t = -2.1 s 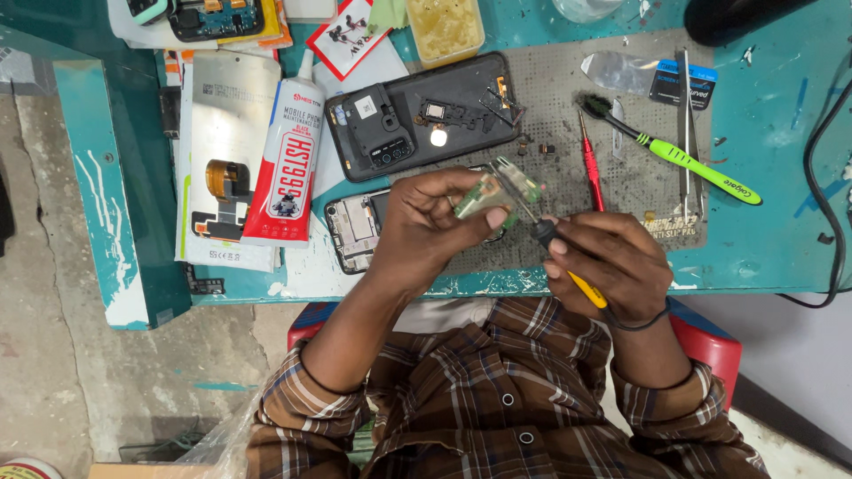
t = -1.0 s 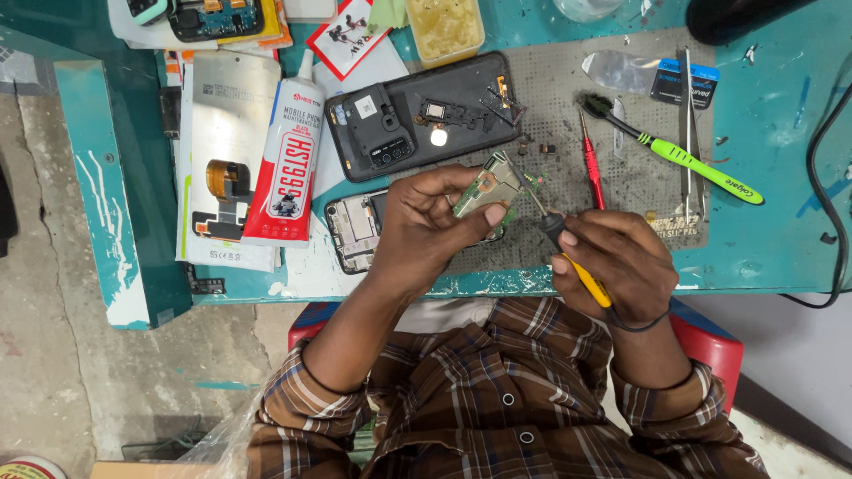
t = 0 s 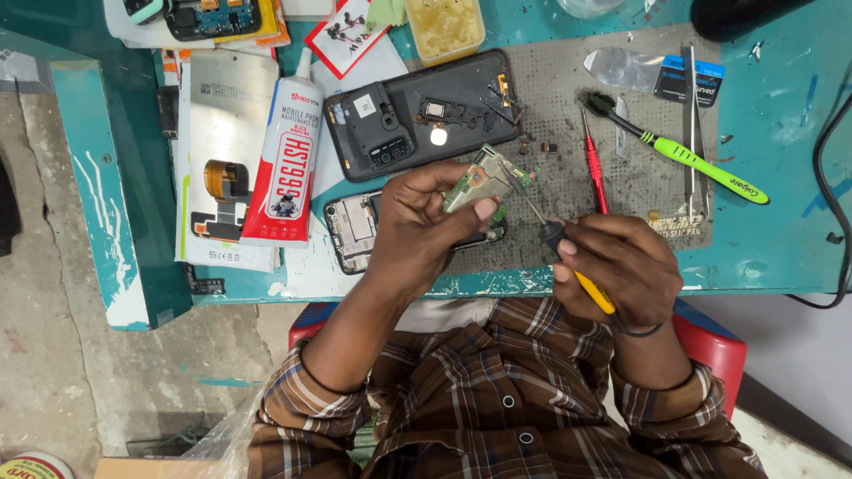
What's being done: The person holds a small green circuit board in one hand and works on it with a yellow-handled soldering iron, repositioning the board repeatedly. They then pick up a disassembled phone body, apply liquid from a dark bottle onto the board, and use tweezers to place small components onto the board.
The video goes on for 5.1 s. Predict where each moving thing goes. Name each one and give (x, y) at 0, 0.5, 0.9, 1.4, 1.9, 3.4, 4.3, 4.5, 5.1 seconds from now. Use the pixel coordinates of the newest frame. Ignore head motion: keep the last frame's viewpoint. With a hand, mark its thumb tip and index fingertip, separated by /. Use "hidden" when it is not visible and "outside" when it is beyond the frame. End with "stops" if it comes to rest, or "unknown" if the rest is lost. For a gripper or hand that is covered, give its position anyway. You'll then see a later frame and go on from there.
small green circuit board: (485, 181) (465, 186) (463, 177) (494, 161) (498, 166) (508, 177) (502, 176) (501, 175) (508, 180)
yellow-handled soldering iron: (564, 249) (616, 258) (615, 255) (613, 252) (580, 234) (561, 250) (572, 244) (580, 237) (569, 242)
left hand: (486, 207)/(487, 174) (493, 197)/(473, 167) (491, 188)/(465, 159) (483, 189)/(475, 157) (481, 189)/(487, 158) (491, 217)/(488, 186) (486, 215)/(483, 186) (485, 213)/(484, 185) (492, 220)/(492, 193)
right hand: (559, 254)/(570, 244) (604, 268)/(632, 255) (601, 266)/(627, 251) (602, 265)/(627, 251) (564, 242)/(585, 228) (551, 257)/(558, 244) (562, 247)/(573, 234) (568, 244)/(582, 226) (554, 251)/(568, 234)

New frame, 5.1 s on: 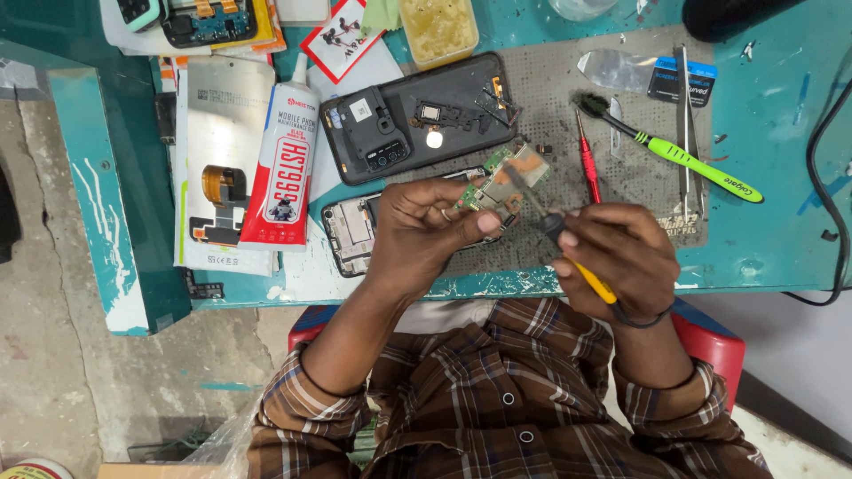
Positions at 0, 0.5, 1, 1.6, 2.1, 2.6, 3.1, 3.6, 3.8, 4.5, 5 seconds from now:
small green circuit board: (505, 181) (499, 174) (501, 176) (507, 182) (506, 183) (506, 184) (506, 185) (498, 185) (496, 179) (490, 176) (399, 207)
yellow-handled soldering iron: (566, 242) (552, 250) (554, 252) (555, 255) (555, 255) (555, 256) (559, 250) (581, 235) (582, 232) (611, 222) (627, 208)
left hand: (489, 222)/(488, 195) (482, 212)/(483, 186) (483, 215)/(482, 194) (491, 224)/(488, 200) (491, 227)/(489, 203) (491, 227)/(486, 201) (490, 228)/(487, 201) (485, 220)/(482, 196) (485, 216)/(482, 196) (475, 201)/(479, 183) (418, 208)/(395, 196)
right hand: (551, 251)/(565, 234) (541, 259)/(548, 245) (544, 260)/(551, 247) (542, 268)/(551, 248) (543, 264)/(550, 247) (546, 265)/(553, 246) (551, 256)/(559, 242) (571, 243)/(583, 227) (572, 241)/(585, 226) (599, 232)/(622, 203) (614, 226)/(640, 195)

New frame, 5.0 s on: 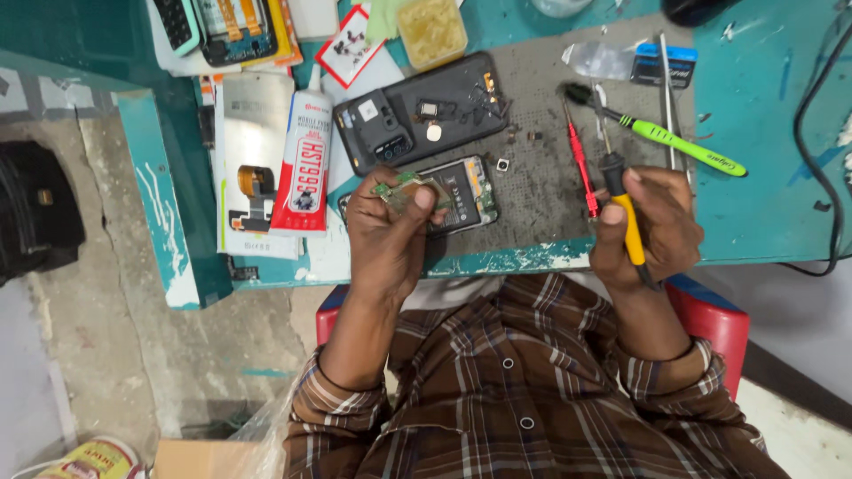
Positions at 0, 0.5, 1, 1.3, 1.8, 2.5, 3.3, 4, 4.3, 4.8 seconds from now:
small green circuit board: (406, 194) (414, 214) (428, 211) (460, 206) (496, 210) (476, 206) (491, 192) (460, 157) (464, 187) (473, 172)
yellow-handled soldering iron: (618, 188) (615, 188) (673, 159) (685, 185) (598, 269) (570, 244) (580, 230) (636, 207) (637, 198) (643, 182)
left hand: (423, 195)/(403, 185) (429, 214)/(409, 206) (456, 209)/(439, 198) (478, 219)/(464, 176) (496, 232)/(480, 197) (473, 227)/(452, 198) (491, 213)/(471, 184) (476, 171)/(466, 148) (502, 201)/(475, 171) (489, 196)/(483, 155)
right hand: (605, 205)/(630, 175) (603, 204)/(627, 175) (689, 182)/(693, 175) (723, 208)/(693, 189) (614, 289)/(607, 260) (583, 258)/(579, 235) (592, 240)/(590, 219) (649, 229)/(652, 191) (651, 216)/(654, 179) (661, 204)/(660, 169)

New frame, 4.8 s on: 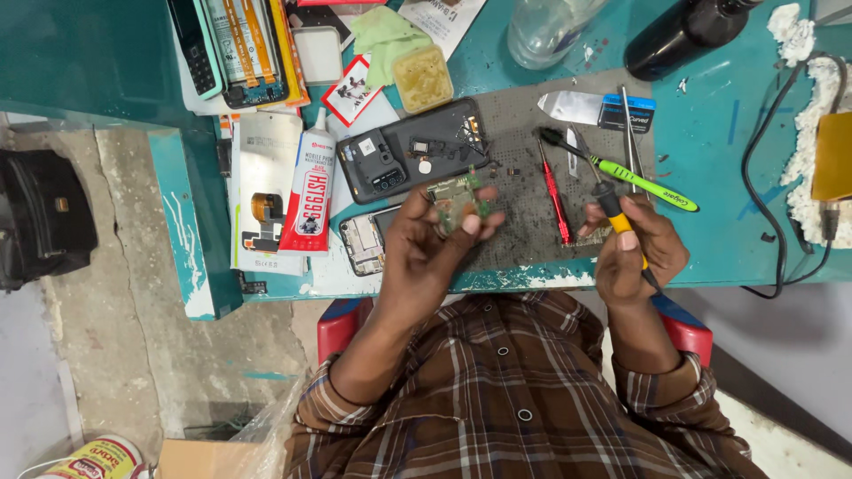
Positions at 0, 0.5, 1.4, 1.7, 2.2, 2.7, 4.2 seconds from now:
small green circuit board: (458, 202) (478, 217) (469, 214) (470, 213) (468, 210) (430, 204) (474, 223)
yellow-handled soldering iron: (614, 210) (564, 270) (561, 264) (564, 269) (555, 265) (597, 265) (592, 272)
left hand: (472, 223)/(467, 187) (472, 239)/(463, 212) (460, 237)/(453, 216) (461, 233)/(457, 211) (459, 234)/(456, 214) (436, 210)/(436, 195) (484, 243)/(461, 213)
right hand: (629, 231)/(628, 199) (573, 291)/(574, 266) (565, 269)/(566, 261) (566, 282)/(569, 264) (555, 268)/(554, 263) (605, 286)/(606, 260) (610, 295)/(601, 266)

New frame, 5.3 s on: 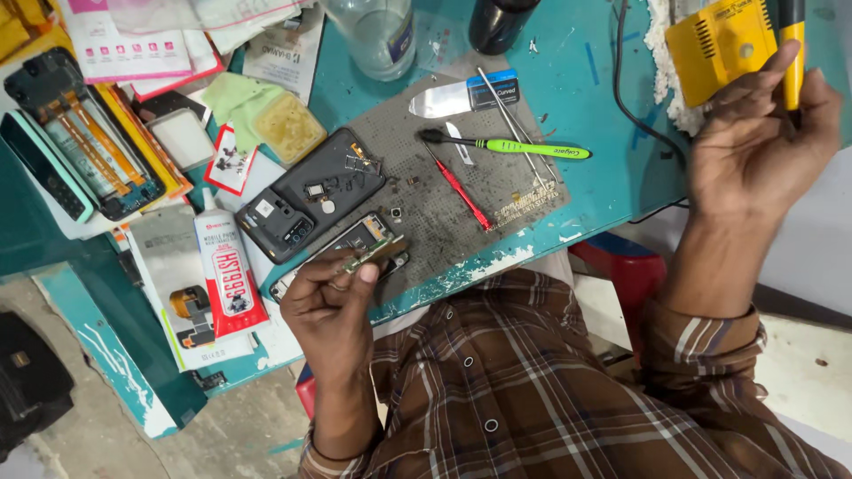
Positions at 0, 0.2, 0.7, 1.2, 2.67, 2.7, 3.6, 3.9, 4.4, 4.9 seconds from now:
small green circuit board: (377, 255) (377, 264) (377, 272) (376, 272) (433, 248) (431, 250) (456, 218) (472, 190) (464, 197) (410, 246)
yellow-handled soldering iron: (792, 29) (750, 20) (738, 36) (738, 36) hidden hidden hidden hidden hidden hidden
disassembled phone body with battery: (341, 253) (341, 253) (341, 253) (341, 253) (364, 255) (364, 254) (343, 248) (302, 264) (334, 282) (317, 294)
left hand: (368, 269)/(347, 268) (376, 277)/(358, 276) (381, 283)/(360, 277) (379, 286)/(358, 279) (343, 318)/(272, 286) (343, 319)/(275, 288) (348, 276)/(328, 274) (279, 289)/(254, 275) (319, 302)/(245, 294) (347, 321)/(242, 323)
right hand: (820, 74)/(790, 61) (797, 55)/(765, 30) (801, 81)/(755, 46) (817, 108)/(734, 79) (450, 255)/(432, 238) (448, 259)/(430, 244) (468, 230)/(456, 216) (487, 203)/(482, 174) (486, 208)/(482, 182) (441, 246)/(435, 244)

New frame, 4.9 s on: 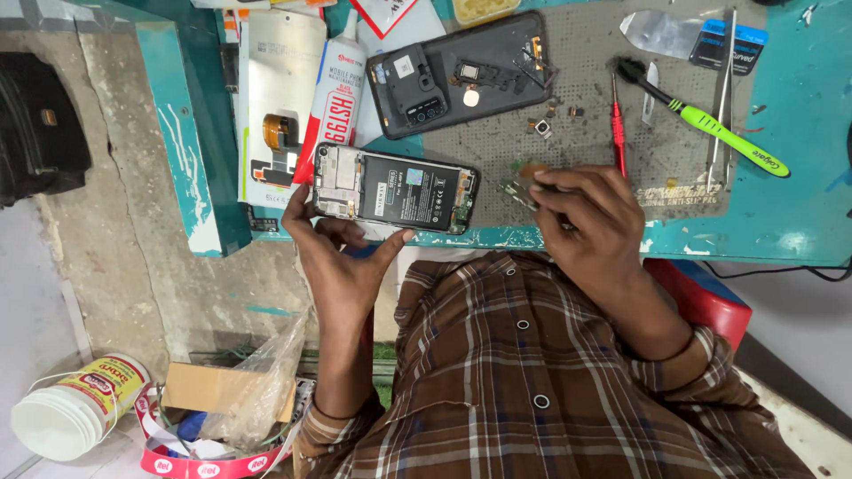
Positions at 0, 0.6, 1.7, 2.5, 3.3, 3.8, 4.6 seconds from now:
disassembled phone body with battery: (395, 189) (430, 197) (411, 199) stops
dark bottle: hidden hidden hidden hidden (748, 70) (760, 19) hidden
left hand: (409, 230)/(310, 183) (429, 235)/(344, 213) (494, 168)/(496, 148) (554, 142)/(550, 130) (553, 150)/(543, 119) (535, 151)/(529, 112) (506, 145)/(512, 129)
right hand: (545, 200)/(543, 195) (556, 194)/(553, 189) (616, 163)/(618, 153) unknown

